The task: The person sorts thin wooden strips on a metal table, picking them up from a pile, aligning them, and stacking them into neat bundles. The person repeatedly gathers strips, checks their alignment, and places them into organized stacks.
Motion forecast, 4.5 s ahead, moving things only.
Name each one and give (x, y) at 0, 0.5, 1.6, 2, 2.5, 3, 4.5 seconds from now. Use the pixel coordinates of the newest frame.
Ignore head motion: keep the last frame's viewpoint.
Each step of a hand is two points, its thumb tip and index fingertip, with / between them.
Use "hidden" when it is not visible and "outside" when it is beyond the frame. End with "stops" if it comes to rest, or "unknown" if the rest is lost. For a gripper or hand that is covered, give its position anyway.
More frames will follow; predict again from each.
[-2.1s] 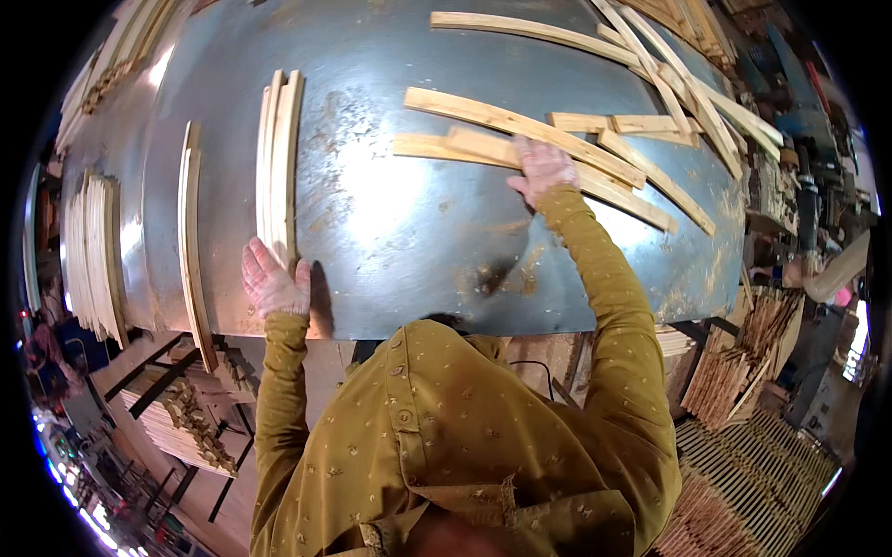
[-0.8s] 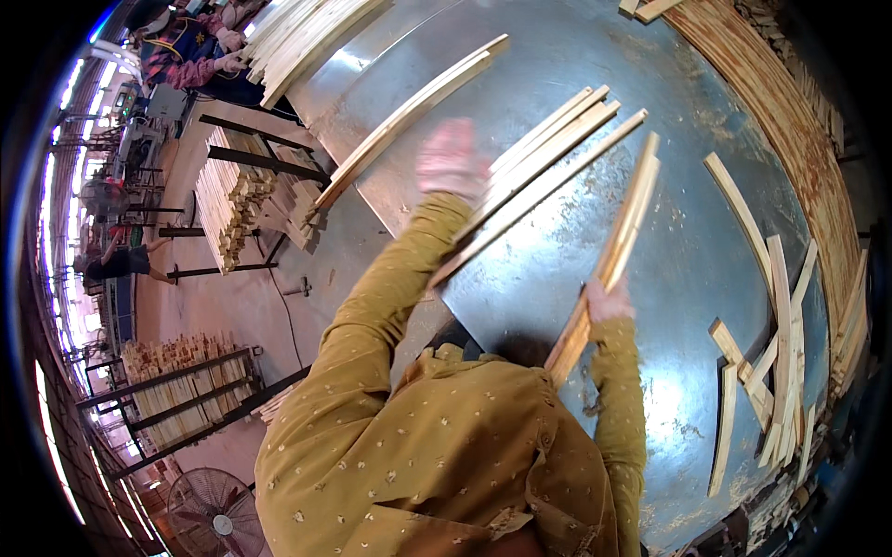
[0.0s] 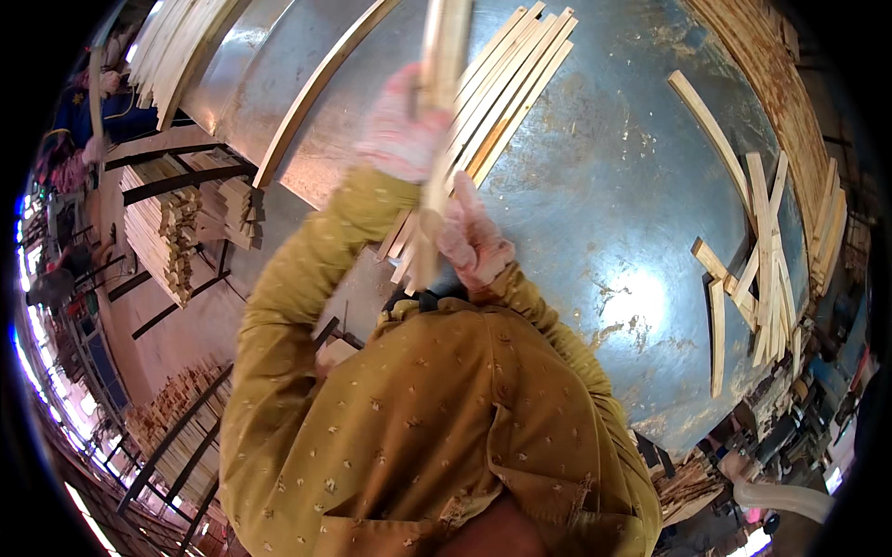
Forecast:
thick bundle of wooden strips: (481, 111) (481, 111) (481, 111) (481, 111) (481, 111) (481, 111) (511, 93)
flat wooden strip: (439, 111) hidden (602, 169) (623, 182) (643, 150) (633, 150) hidden
left hand: (453, 109)/(430, 69) (361, 230)/(315, 218) (563, 259)/(546, 200) (565, 264)/(545, 226) (515, 247)/(502, 207) (330, 148)/(294, 121) (446, 161)/(441, 125)
right hand: (463, 216)/(480, 182) (568, 76)/(610, 65) (616, 148)/(594, 140) (627, 145)/(639, 148) (625, 181)/(639, 179) (624, 200)/(648, 182) (719, 232)/(761, 226)

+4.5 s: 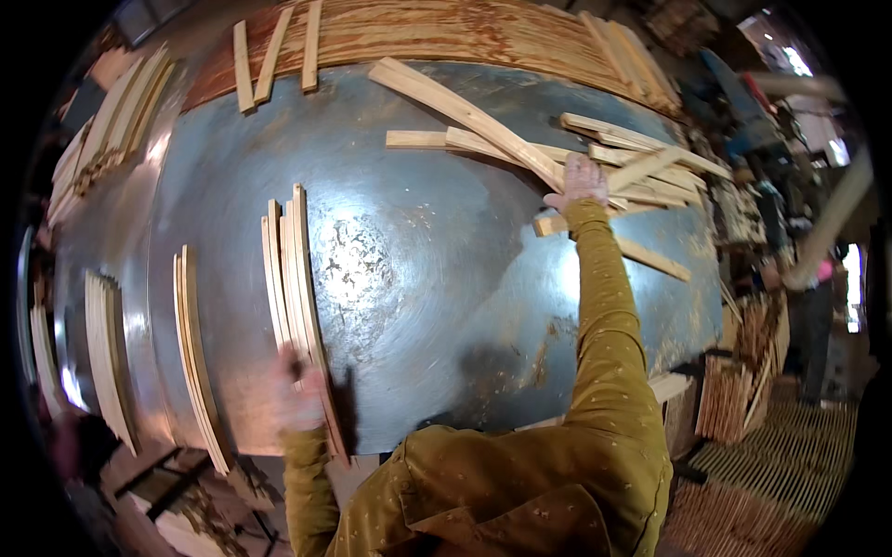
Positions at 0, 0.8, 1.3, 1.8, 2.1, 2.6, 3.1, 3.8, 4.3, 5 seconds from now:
thick bundle of wooden strips: (293, 306) (334, 344) stops
knotted wooden strip: (474, 118) (497, 209) (460, 232) (410, 284) (409, 293) (225, 429) (444, 318) (423, 310) (215, 338) hidden
long pale wooden strip: hidden (517, 212) (496, 236) (475, 256) (475, 256) (475, 256) (475, 256) (475, 256) (460, 239) (412, 240)
long wooden strip: (481, 145) (481, 145) (481, 145) (481, 145) (479, 208) (517, 130) (583, 51) (518, 129) hidden hidden
dark-knotted wooden strip: hidden (499, 300) (509, 324) (509, 324) (509, 324) (509, 324) (509, 324) (509, 324) (468, 293) (433, 221)
left hand: (310, 372)/(289, 350) (490, 307)/(487, 307) (478, 286)/(469, 280) (449, 373)/(444, 348) (406, 296)/(401, 254) (335, 224)/(312, 193) (446, 323)/(437, 292) (455, 327)/(439, 312) (239, 404)/(209, 399) (448, 318)/(448, 306)
right hand: (542, 199)/(566, 152) (522, 275)/(505, 275) (505, 300)/(511, 299) (527, 205)/(519, 185) (545, 223)/(526, 199) (586, 113)/(577, 103) (631, 101)/(631, 72) (461, 366)/(452, 331) (465, 308)/(497, 258) (435, 194)/(415, 206)

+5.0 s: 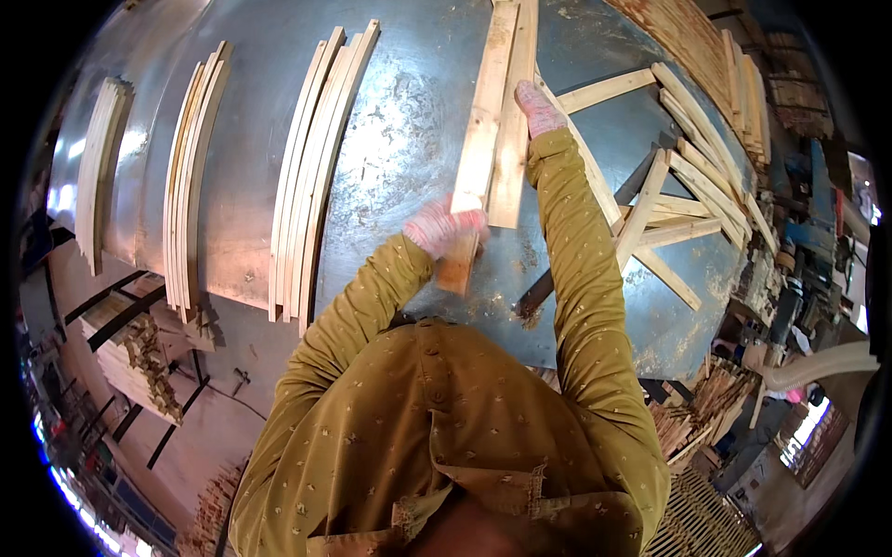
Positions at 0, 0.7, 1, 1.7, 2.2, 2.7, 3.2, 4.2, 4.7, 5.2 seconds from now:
thick bundle of wooden strips: (314, 170) (314, 170) (314, 170) (314, 170) (314, 170) (314, 170) (313, 151) (323, 142) (323, 142) (326, 153)
bundle of wooden strips: (191, 174) (191, 174) (191, 174) (191, 174) (191, 174) (193, 177) (193, 176) (193, 176) (200, 158) (194, 186)
long pale wooden strip: (485, 118) (337, 183) (360, 136) (346, 92) (484, 153) (208, 174) hidden hidden hidden hidden
dark-knotted wooden strip: (516, 111) (545, 83) (545, 83) (758, 157) (661, 377) (715, 273) hidden hidden hidden hidden
yellowish wooden strip: (592, 95) (592, 95) (592, 95) (592, 95) (592, 95) (592, 95) (564, 101) (288, 72) (221, 154) (226, 180)
yellowish wooden strip: hidden (511, 19) (511, 19) (511, 19) (511, 19) (511, 19) (511, 19) outside (414, 117) (319, 141)
pinkish wooden strip: hidden hidden hidden hidden hidden hidden hidden (637, 183) (637, 183) (618, 148)
left hand: (483, 215)/(484, 204) (367, 228)/(293, 168) (288, 260)/(281, 233) (336, 112)/(345, 113) (492, 229)/(473, 179) (216, 214)/(202, 217) (330, 236)/(283, 192) (310, 167)/(297, 155) (213, 221)/(174, 209) (324, 227)/(266, 191)
right hand: (524, 90)/(496, 91) (415, 214)/(404, 193) (568, 114)/(610, 106) (769, 104)/(774, 96) (556, 84)/(549, 31) (706, 154)/(730, 128) (579, 140)/(577, 95) (471, 30)/(526, 11) (386, 237)/(406, 218) (608, 210)/(616, 210)

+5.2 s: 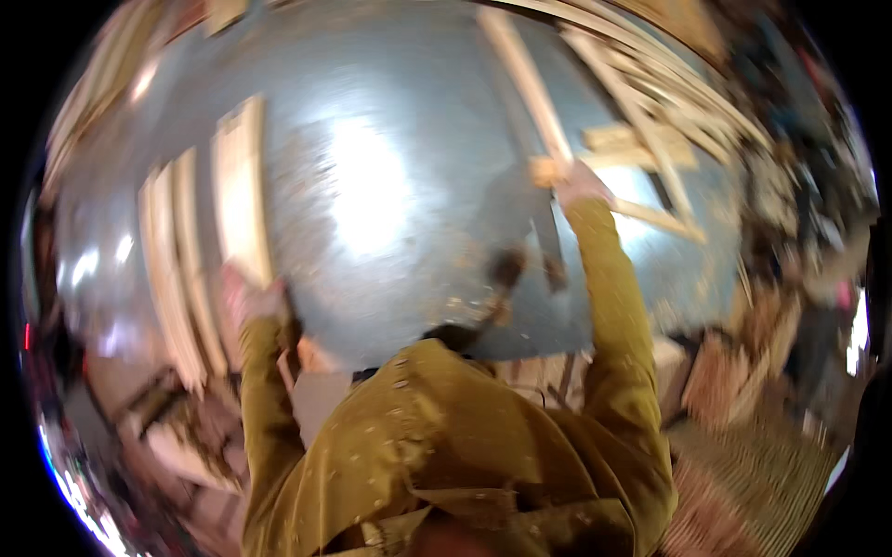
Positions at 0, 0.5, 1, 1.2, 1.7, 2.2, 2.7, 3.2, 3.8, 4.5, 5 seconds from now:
thick bundle of wooden strips: (245, 223) (285, 214) (298, 217) (295, 214) (283, 207) (254, 198) (279, 198) (179, 222) (101, 273) stops
bundle of wooden strips: (170, 272) (170, 272) (170, 272) (170, 272) (177, 267) (172, 256) (174, 252) (135, 316) (142, 468) (160, 438) hidden
yellowish wooden strip: (195, 265) (195, 265) (195, 265) (195, 265) (206, 250) (181, 247) hidden hidden hidden hidden hidden
pinkish wooden strip: (537, 104) (316, 178) hidden hidden hidden hidden hidden hidden hidden hidden hidden
left hand: (282, 281)/(227, 265) (336, 269)/(274, 241) (293, 257)/(310, 248) (290, 265)/(292, 276) (220, 310)/(172, 296) (198, 311)/(167, 313) (212, 316)/(167, 304) (149, 366)/(170, 337) (164, 489)/(168, 467) (172, 430)/(170, 440) (156, 414)/(148, 414)
right hand: (556, 173)/(569, 170) (356, 243)/(358, 230) (312, 239)/(333, 189) (312, 255)/(345, 198) (299, 254)/(321, 194) (188, 318)/(189, 278) (304, 257)/(331, 204) (194, 263)/(209, 210) (105, 275)/(109, 246) (131, 306)/(137, 286) (187, 318)/(182, 287)

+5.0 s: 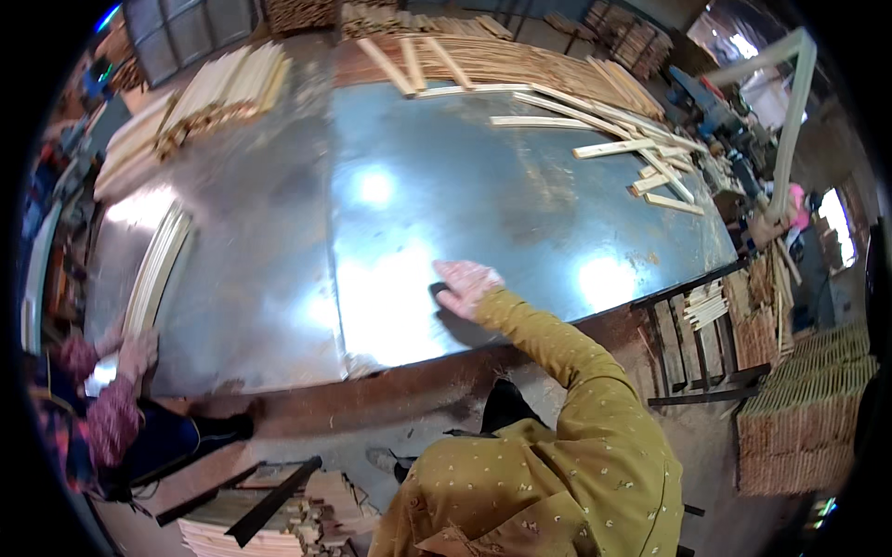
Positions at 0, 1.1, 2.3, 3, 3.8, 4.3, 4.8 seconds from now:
knotted wooden strip: (467, 89) (481, 93) (530, 157) (552, 184) (372, 257) (408, 264) (408, 264)
long pale wooden strip: hidden (535, 100) (628, 93) (556, 185) (368, 271) (415, 265) (415, 265)
wide knotted wooden strip: hidden (491, 198) (491, 198) (491, 198) (491, 198) (486, 190) (521, 195)
small bunch of wooden strips: hidden (549, 127) (549, 127) (549, 127) (568, 246) (533, 235) (555, 202)
left hand: (294, 487)/(270, 492) (473, 101)/(460, 86) (513, 188)/(499, 191) (554, 216)/(539, 227) (399, 331)/(360, 347) (518, 256)/(487, 235) (541, 228)/(526, 228)
right hand: (443, 294)/(440, 260) (571, 109)/(575, 110) (631, 129)/(624, 120) (534, 155)/(531, 161) (625, 228)/(619, 205) (591, 226)/(578, 193) (570, 173)/(558, 179)

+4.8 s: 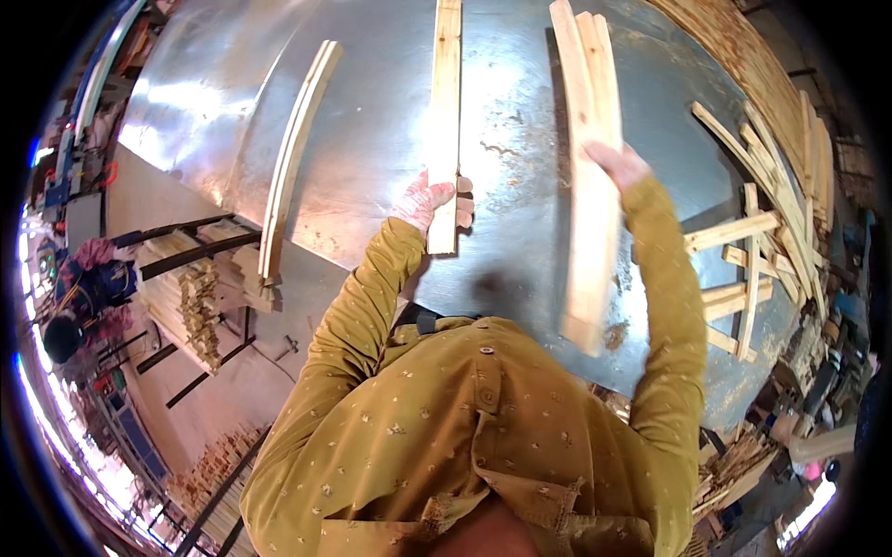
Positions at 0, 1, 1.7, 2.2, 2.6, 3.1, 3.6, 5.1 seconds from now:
wide knotted wooden strip: (445, 125) (466, 143) hidden hidden hidden hidden hidden hidden
small bunch of wooden strips: (592, 167) (493, 147) (415, 115) (382, 127) stops
thin wooden strip: hidden hidden (713, 145) (638, 108) (560, 68) (309, 124) (309, 87) (309, 87)
pale wooden strip: hidden (712, 130) (712, 130) (712, 130) (696, 112) (700, 20) (310, 91) (295, 146)
flat wooden strip: hidden hidden hidden hidden hidden (673, 122) (673, 122) (654, 125)
left hand: (454, 182)/(458, 169) (465, 218)/(439, 180) (423, 229)/(383, 181) (570, 218)/(532, 159) (545, 154)/(525, 143) (295, 207)/(263, 188) (272, 185)/(262, 160) (471, 191)/(416, 147)
right hand: (587, 145)/(581, 140) (467, 129)/(495, 125) (453, 149)/(471, 150) (642, 149)/(655, 152) (722, 153)/(736, 125) (710, 94)/(726, 75) (303, 126)/(325, 116) (682, 93)/(664, 80)

